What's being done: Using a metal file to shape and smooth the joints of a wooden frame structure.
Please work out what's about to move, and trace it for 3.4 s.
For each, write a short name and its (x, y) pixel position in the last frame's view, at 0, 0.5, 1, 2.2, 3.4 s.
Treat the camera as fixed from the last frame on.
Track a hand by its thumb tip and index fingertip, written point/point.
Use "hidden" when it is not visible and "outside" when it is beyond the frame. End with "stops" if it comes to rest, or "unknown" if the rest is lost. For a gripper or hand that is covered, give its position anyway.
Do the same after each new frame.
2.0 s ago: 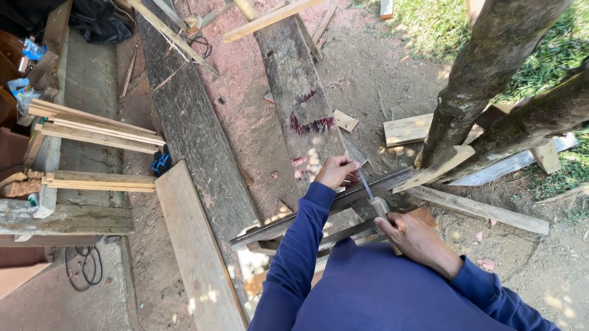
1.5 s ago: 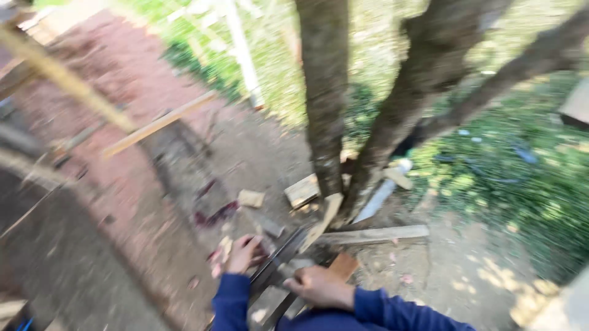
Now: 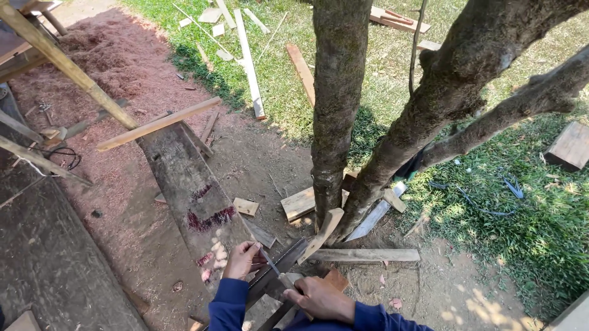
left hand: (257, 242)/(259, 248) (259, 240)/(260, 245) (260, 239)/(261, 244) (264, 240)/(265, 245) (265, 238)/(270, 240)

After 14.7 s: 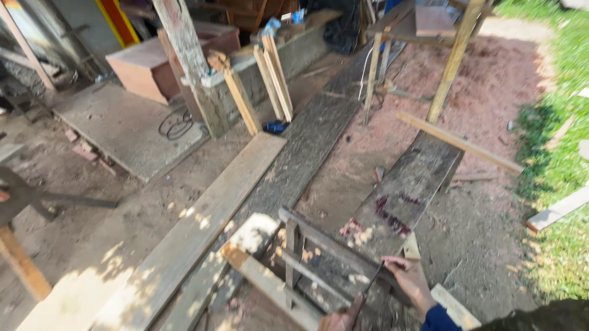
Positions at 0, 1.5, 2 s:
right hand: (387, 264)/(382, 260) (393, 274)/(382, 264) (393, 274)/(383, 268)

